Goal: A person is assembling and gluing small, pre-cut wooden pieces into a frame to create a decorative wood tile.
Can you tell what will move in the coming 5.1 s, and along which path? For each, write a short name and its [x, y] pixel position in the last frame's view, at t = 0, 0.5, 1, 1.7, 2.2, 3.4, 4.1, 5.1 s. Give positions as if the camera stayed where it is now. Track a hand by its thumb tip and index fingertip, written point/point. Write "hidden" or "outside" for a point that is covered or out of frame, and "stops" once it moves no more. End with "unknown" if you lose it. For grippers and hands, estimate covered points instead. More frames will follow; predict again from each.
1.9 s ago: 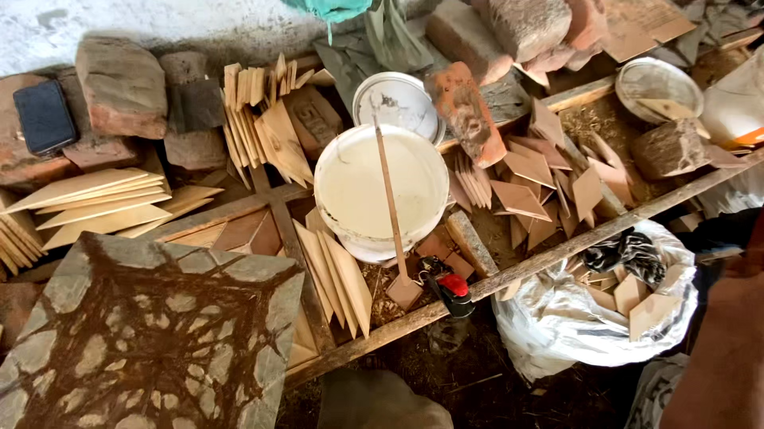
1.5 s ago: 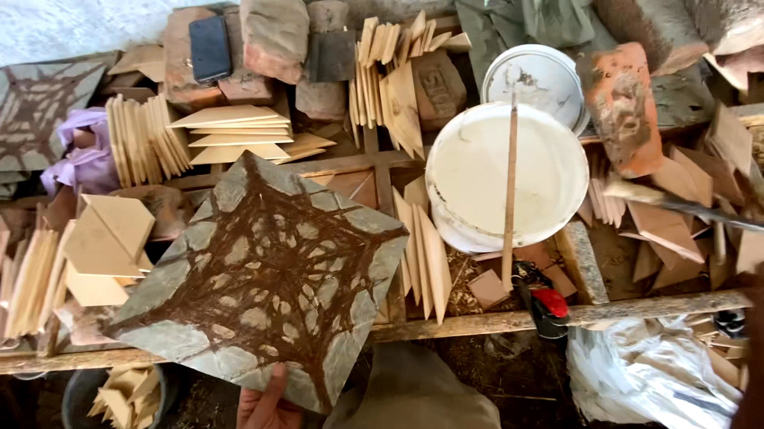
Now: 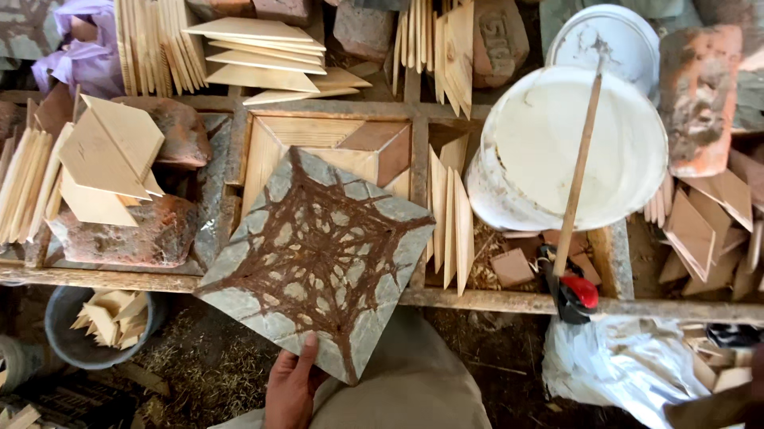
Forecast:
square grey sheet with brown web pattern: [315, 259] [303, 272] [299, 268] [300, 284] [297, 285] [304, 279] [311, 280] [316, 281]
wide chisel with wooden handle: hidden [427, 338] [422, 330] [385, 325] [377, 324] [385, 320] [459, 316] [338, 283]
left hand: [310, 337]/[317, 348] [339, 380]/[334, 412] [392, 233]/[386, 202] [386, 213]/[382, 208] [382, 212]/[380, 206] [389, 211]/[386, 205] [402, 224]/[404, 214] [293, 349]/[282, 376]

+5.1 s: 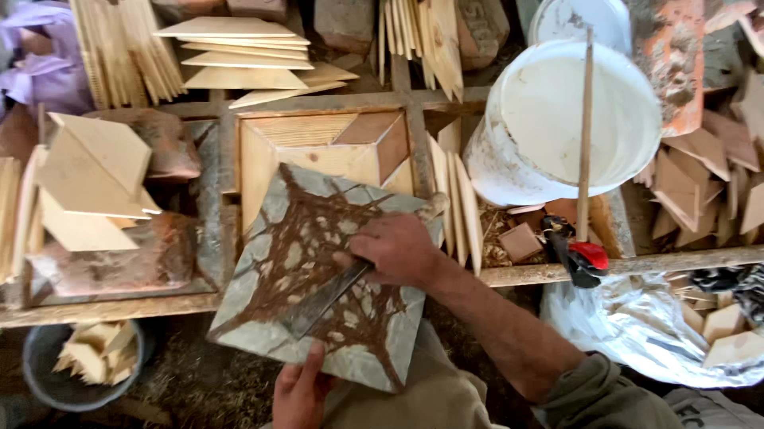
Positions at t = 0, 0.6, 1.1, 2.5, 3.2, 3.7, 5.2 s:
square grey sheet with brown web pattern: [325, 274] [300, 277] [316, 267] [323, 272] [321, 279] [300, 250] [334, 197]
wide chisel with wooden handle: [358, 268] [372, 255] [569, 142] [516, 145] [520, 184] [576, 211] [500, 311]
left hand: [312, 344]/[305, 373] [290, 354]/[285, 377] [307, 350]/[301, 374] [310, 342]/[309, 377] [288, 359]/[285, 353] [293, 360]/[292, 375] [342, 293]/[361, 311]
right hand: [333, 268]/[356, 262] [357, 235]/[377, 250] [476, 138]/[474, 181] [463, 139]/[464, 175] [477, 188]/[461, 194] [492, 218]/[484, 213] [469, 307]/[458, 287]

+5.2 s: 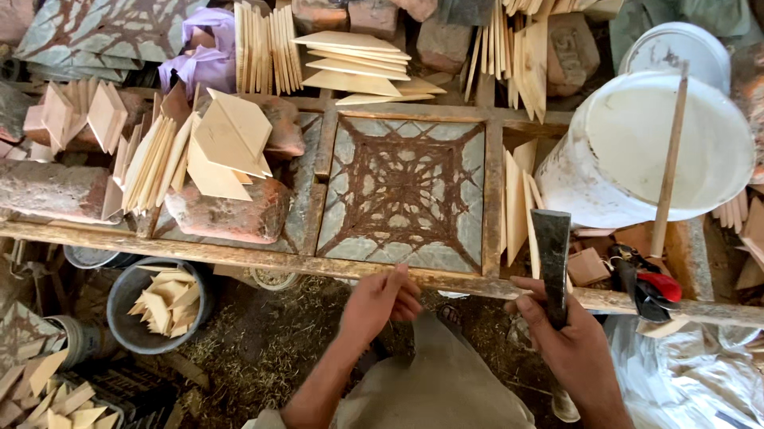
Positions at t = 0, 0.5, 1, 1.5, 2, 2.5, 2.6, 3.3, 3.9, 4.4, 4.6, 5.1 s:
wide chisel with wooden handle: [555, 304] [572, 329] outside outside outside hidden hidden hidden hidden hidden hidden hidden
pinkish diamond wood piece: hidden hidden hidden hidden hidden hidden hidden [400, 210] [461, 156] [477, 148] stops
tan diamond wood piece: hidden hidden hidden hidden hidden hidden hidden [372, 195] [375, 154] [380, 156] [380, 158] [369, 171]
left hand: [403, 270]/[416, 292] [421, 283]/[408, 242] [458, 293]/[455, 249] [457, 282]/[455, 242] [453, 291]/[451, 246] [454, 284]/[449, 241] [450, 281]/[447, 242] [386, 198]/[401, 204] [382, 153]/[397, 155] [384, 163]/[396, 159] [384, 164]/[396, 163] [350, 155]/[389, 160]
right hand: [523, 301]/[514, 283] [546, 334]/[542, 342] outside outside outside outside outside [409, 202]/[413, 202] [440, 166]/[486, 146] [456, 160]/[482, 144] [454, 160]/[482, 144] [419, 152]/[427, 150]

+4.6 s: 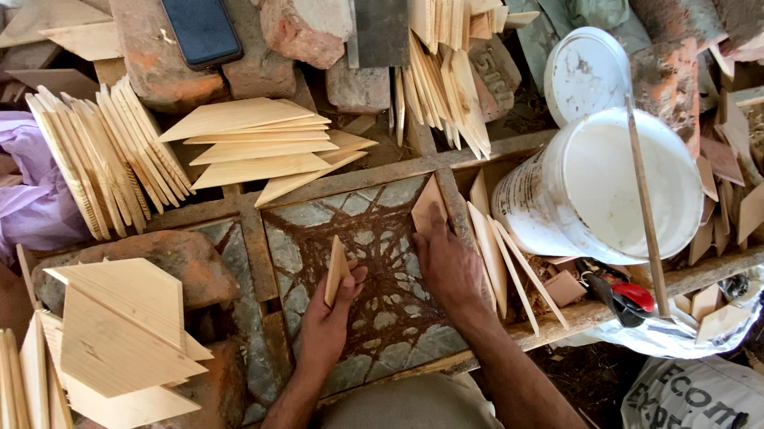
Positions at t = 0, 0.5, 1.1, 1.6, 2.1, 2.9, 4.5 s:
long thin wooden glue stick: [645, 205] [645, 205] hidden hidden hidden hidden [665, 223]
tan diamond wood piece: [337, 271] [333, 298] [334, 315] [309, 346] stops
left hand: [349, 284]/[352, 261] [302, 288]/[350, 271] [297, 355]/[301, 327] outside/[227, 414] outside/[236, 421] outside [363, 269]/[389, 245]
right hand: [415, 236]/[434, 204] [392, 268]/[393, 251] [349, 292]/[343, 289] [318, 328]/[321, 324] [309, 351]/[341, 343] [433, 358]/[454, 379] outside

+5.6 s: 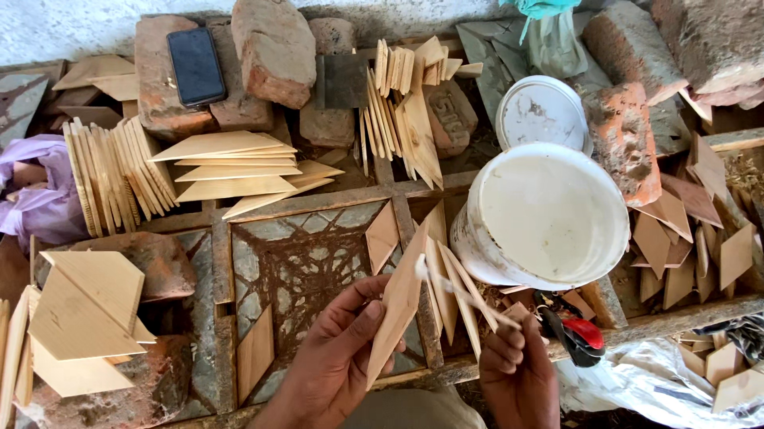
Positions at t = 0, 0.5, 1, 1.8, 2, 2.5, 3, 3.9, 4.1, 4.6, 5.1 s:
long thin wooden glue stick: [477, 304] [487, 324] [524, 274] [564, 216] stops
pinkish diamond wood piece: [399, 300] [400, 304] [406, 309] [354, 219] [357, 216] [359, 215] [357, 216] [361, 214] [363, 214] [358, 210] [347, 224]
left hand: [377, 308]/[394, 282] [381, 306]/[399, 281] [383, 314]/[406, 290] [337, 218]/[337, 212] [342, 223]/[340, 204] [350, 229]/[351, 215] [351, 229]/[351, 217] [352, 231]/[352, 218] [353, 235]/[358, 221] [355, 246]/[361, 224] [291, 314]/[295, 316]
right hand: [531, 321]/[521, 321] [554, 336]/[535, 336] [586, 313]/[574, 309] [505, 314]/[502, 308] [435, 304]/[440, 288] [368, 260]/[393, 232] [369, 264]/[393, 234] [369, 261]/[389, 234] [367, 256]/[386, 232] [382, 266]/[388, 224] [369, 269]/[381, 233]

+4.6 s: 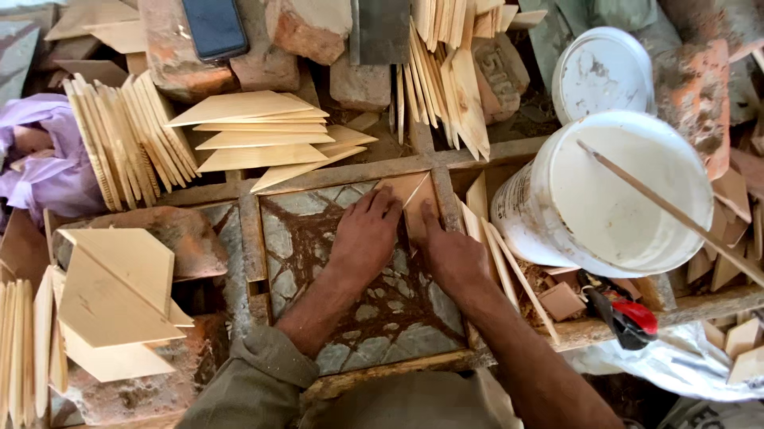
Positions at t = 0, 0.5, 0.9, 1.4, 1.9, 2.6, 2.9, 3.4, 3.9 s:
long thin wooden glue stick: [674, 212] [674, 212] [674, 212] [674, 212] outside [672, 275] [675, 287] [542, 315] [560, 341]
pinkish diamond wood piece: [400, 189] [386, 205] stops
pinkish diamond wood piece: hidden hidden hidden hidden hidden [360, 276] [412, 296] [450, 321] [451, 317]
left hand: [394, 227]/[401, 203] [343, 310]/[346, 312] outside outside [29, 336]/[74, 291] [340, 309]/[342, 265] [387, 313]/[392, 272] [426, 336]/[445, 298] [430, 334]/[446, 291]
right hand: [425, 250]/[430, 204] [412, 254]/[423, 214] [483, 309]/[470, 290] [688, 296]/[688, 294] outside [712, 336]/[710, 354] [711, 321]/[700, 330] [605, 334]/[592, 341] [633, 360]/[606, 356]

